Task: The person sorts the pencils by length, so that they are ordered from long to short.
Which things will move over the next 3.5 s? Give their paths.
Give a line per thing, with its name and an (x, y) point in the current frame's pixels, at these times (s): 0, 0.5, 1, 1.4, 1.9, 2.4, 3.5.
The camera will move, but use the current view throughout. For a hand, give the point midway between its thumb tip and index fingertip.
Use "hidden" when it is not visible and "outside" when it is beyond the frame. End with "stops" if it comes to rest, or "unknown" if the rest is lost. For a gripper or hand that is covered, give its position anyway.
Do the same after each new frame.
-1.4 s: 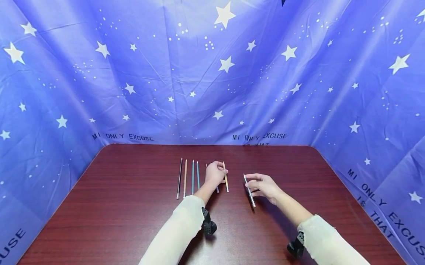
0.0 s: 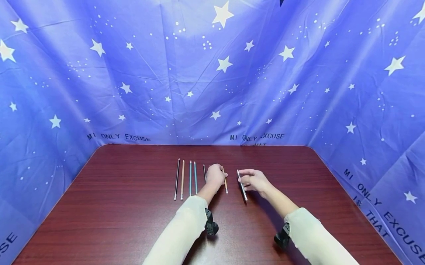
gray-green pencil with white ends: (242, 185) (239, 181) (236, 179) (234, 178) stops
right hand: (242, 177) (239, 172) (237, 171) (235, 171) stops

